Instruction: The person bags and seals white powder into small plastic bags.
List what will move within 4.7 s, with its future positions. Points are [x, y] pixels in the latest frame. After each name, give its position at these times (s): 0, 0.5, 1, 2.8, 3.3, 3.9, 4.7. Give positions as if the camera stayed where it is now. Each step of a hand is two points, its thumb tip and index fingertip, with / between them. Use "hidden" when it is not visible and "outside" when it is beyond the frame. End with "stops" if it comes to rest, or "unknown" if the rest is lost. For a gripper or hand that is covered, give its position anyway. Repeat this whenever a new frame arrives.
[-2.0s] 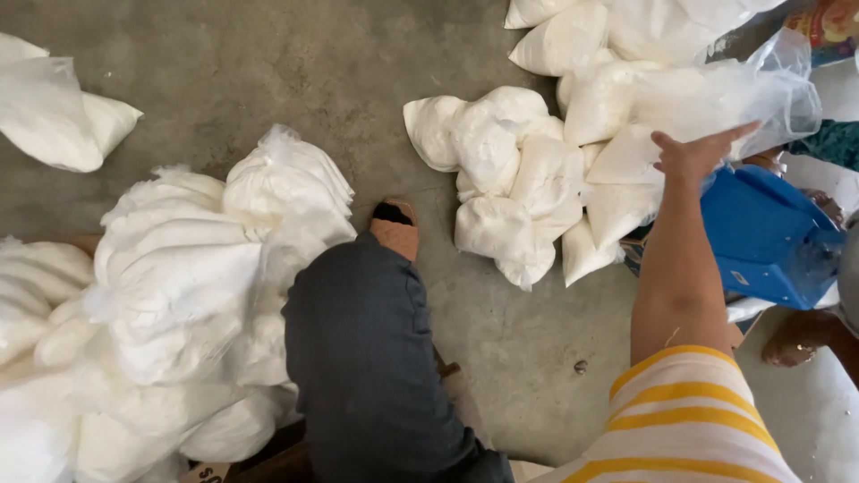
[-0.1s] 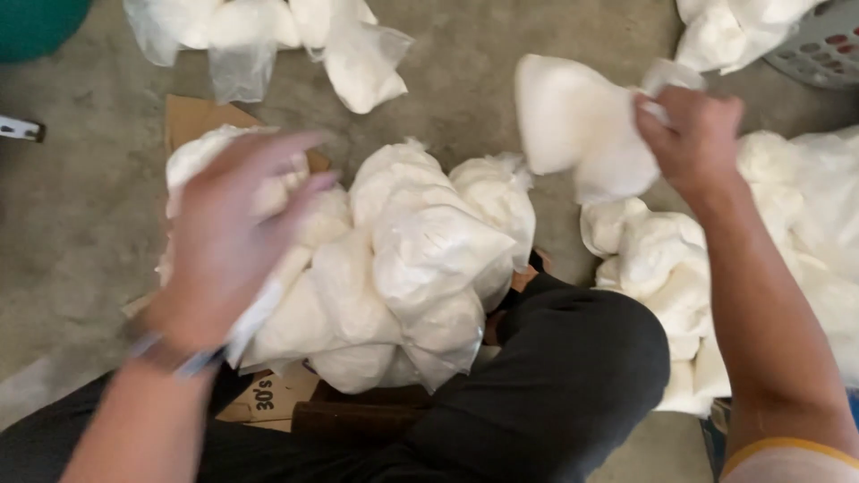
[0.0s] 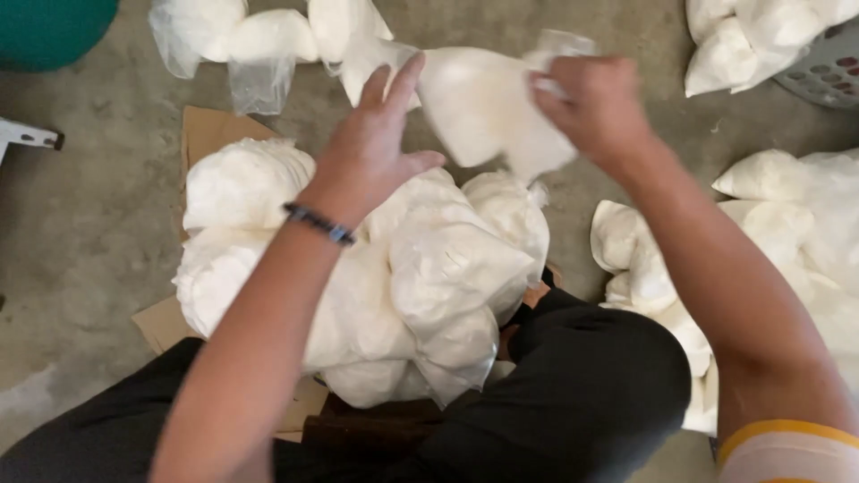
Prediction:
pair of clear bags of white powder: [494, 110] [344, 142] [352, 143] [347, 118] stops
clear bag of white powder: [767, 176] [767, 176] [767, 176] [767, 176] [767, 167] [762, 105] [320, 149]
clear bag of white powder: [755, 144] [755, 144] [755, 144] [755, 144] [763, 135] [752, 58] [351, 185]
left hand: [440, 161]/[417, 51] [360, 151]/[340, 105] [344, 138]/[339, 140] unknown
right hand: [533, 83]/[558, 95] [334, 117]/[331, 114] [340, 131]/[355, 136] [765, 218]/[800, 214] [814, 155]/[805, 166] [842, 54]/[828, 67] [311, 111]/[339, 141]

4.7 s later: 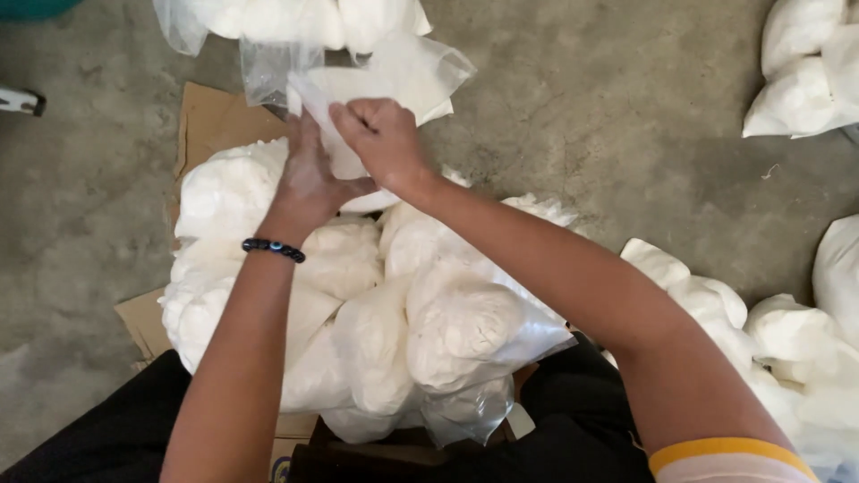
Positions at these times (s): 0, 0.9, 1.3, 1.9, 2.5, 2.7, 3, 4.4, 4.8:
clear bag of white powder: [342, 145] [350, 139] [358, 138] [343, 307] [330, 322] [327, 324] [340, 316] [331, 310] [337, 305]
left hand: [382, 187]/[308, 94] [330, 133]/[334, 113] [310, 171]/[313, 143] [308, 344]/[308, 327] [277, 356]/[274, 344] [277, 385]/[259, 384] [320, 399]/[310, 376] [262, 349]/[186, 299] [235, 330]/[209, 302]
right hand: [340, 105]/[364, 139] [384, 186]/[392, 135] [349, 188]/[357, 92] [360, 303]/[343, 294] [340, 310]/[331, 295] [358, 292]/[357, 285] [384, 274]/[378, 276] [346, 351]/[316, 281] [348, 287]/[358, 282]

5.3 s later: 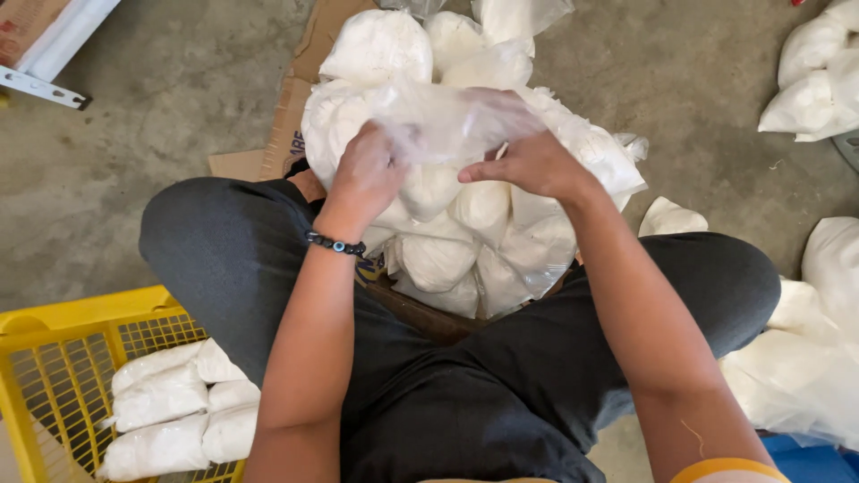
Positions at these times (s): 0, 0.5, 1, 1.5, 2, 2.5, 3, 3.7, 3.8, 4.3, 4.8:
clear bag of white powder: [429, 168] [428, 164] [436, 163] [445, 151] [452, 150] [454, 150] [457, 149] [424, 109] [423, 112] [421, 120] [431, 119]
left hand: [415, 159]/[411, 127] [416, 139]/[431, 120] [448, 175]/[427, 95] [462, 172]/[441, 119] [474, 158]/[442, 109] [476, 154]/[457, 105] [468, 146]/[467, 110] [352, 76]/[383, 69] [348, 76]/[381, 69] [349, 75]/[380, 76] [353, 76]/[386, 66]
right hand: [455, 178]/[456, 105] [453, 157]/[451, 116] [458, 145]/[455, 145] [426, 179]/[432, 156] [422, 215]/[418, 196] [425, 220]/[419, 202] [424, 213]/[419, 197] [462, 131]/[434, 141] [456, 138]/[426, 154] [442, 195]/[429, 165] [448, 166]/[440, 137]

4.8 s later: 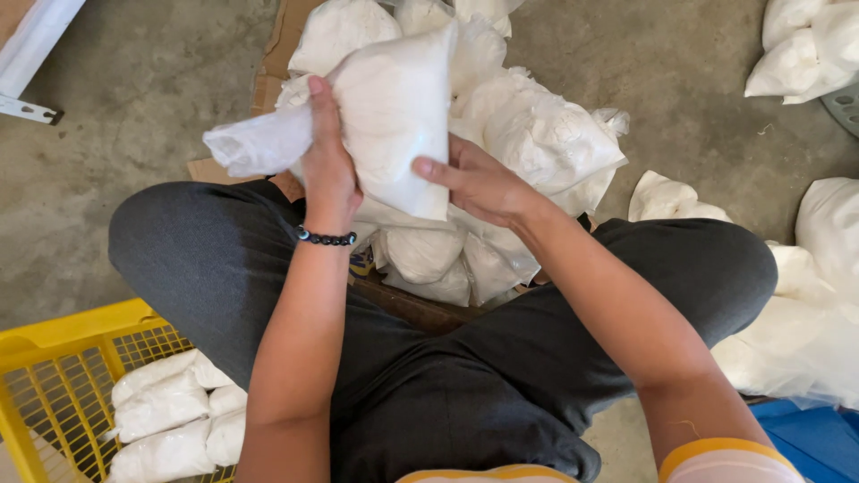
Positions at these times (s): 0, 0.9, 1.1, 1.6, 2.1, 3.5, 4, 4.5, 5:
clear bag of white powder: [396, 121] [438, 145] [419, 144] [414, 157] [404, 163] [404, 151] [411, 151] stops
left hand: [310, 85]/[347, 70] [368, 108]/[404, 98] [359, 105]/[388, 96] [394, 129]/[402, 110] [377, 106]/[396, 114] [419, 191]/[385, 169] [414, 181]/[391, 130] [413, 168]/[403, 126] [406, 166]/[409, 144]
right hand: [416, 167]/[409, 138] [489, 63]/[469, 56] [507, 49]/[495, 37] [437, 139]/[430, 100] [396, 196]/[393, 123] [407, 164]/[416, 160] [412, 161]/[387, 148] [404, 167]/[384, 150] [403, 166]/[394, 129]

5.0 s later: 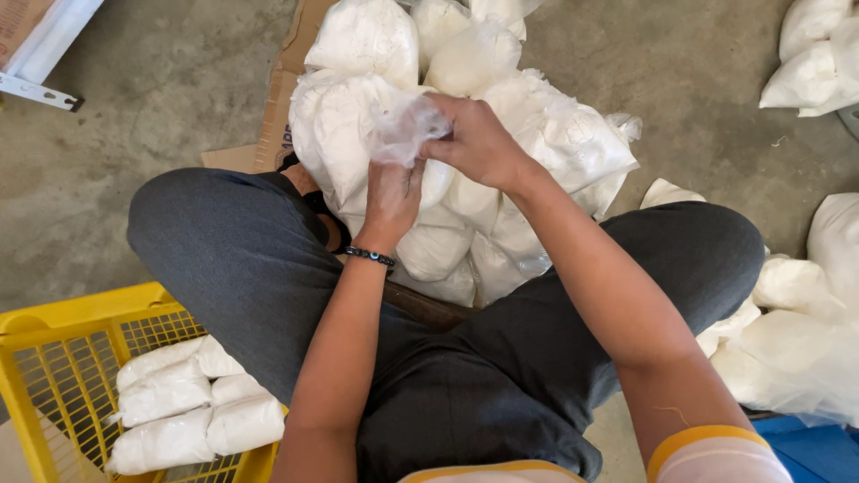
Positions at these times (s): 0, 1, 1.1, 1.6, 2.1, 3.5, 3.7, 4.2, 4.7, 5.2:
left hand: [419, 160]/[423, 138] [424, 153]/[425, 132] [422, 156]/[424, 132] [423, 155]/[419, 144] [414, 150]/[408, 145] [433, 154]/[433, 154] [427, 160]/[421, 150] [440, 182]/[451, 161] [421, 166]/[422, 160] [419, 164]/[421, 155]
right hand: [418, 158]/[410, 121] [430, 171]/[430, 102] [420, 160]/[424, 120] [436, 118]/[440, 121] [449, 127]/[439, 94] [367, 168]/[352, 175] [443, 225]/[441, 219] [404, 166]/[403, 143] [432, 142]/[429, 142] [435, 158]/[439, 155]

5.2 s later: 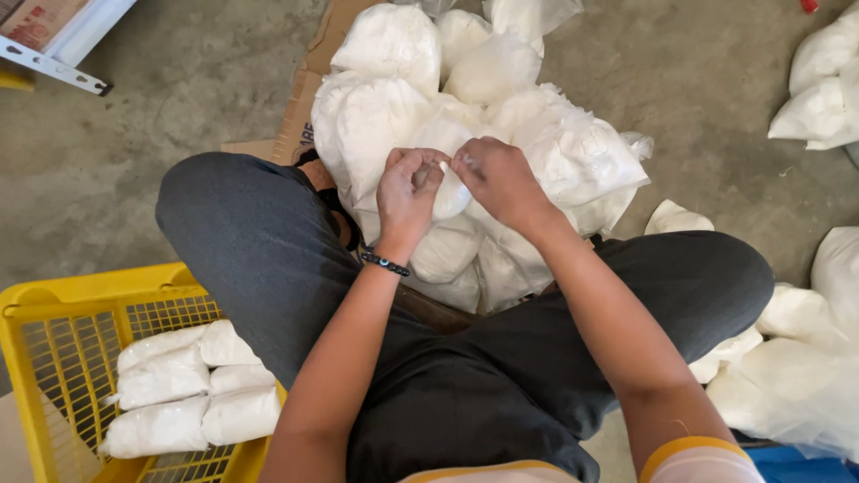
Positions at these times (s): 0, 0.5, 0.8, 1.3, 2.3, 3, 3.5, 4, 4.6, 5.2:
clear bag of white powder: [443, 166] [441, 166] [438, 169] [435, 173] [434, 168] [433, 170] [437, 167] [435, 169] [466, 167] [473, 205]
left hand: [440, 171]/[443, 162] [434, 172]/[437, 166] [436, 172]/[438, 169] [434, 173]/[433, 171] [427, 167]/[430, 169] [428, 167]/[429, 169] [442, 185]/[439, 170] [404, 163]/[406, 163] [449, 176]/[432, 147] [457, 187]/[443, 178]
right hand: [456, 165]/[460, 163] [445, 177]/[465, 161] [442, 179]/[469, 164] [445, 174]/[468, 155] [442, 174]/[457, 165] [443, 176]/[456, 168] [446, 174]/[455, 163] [461, 162]/[494, 121] [468, 169]/[475, 143] [496, 155]/[492, 145]

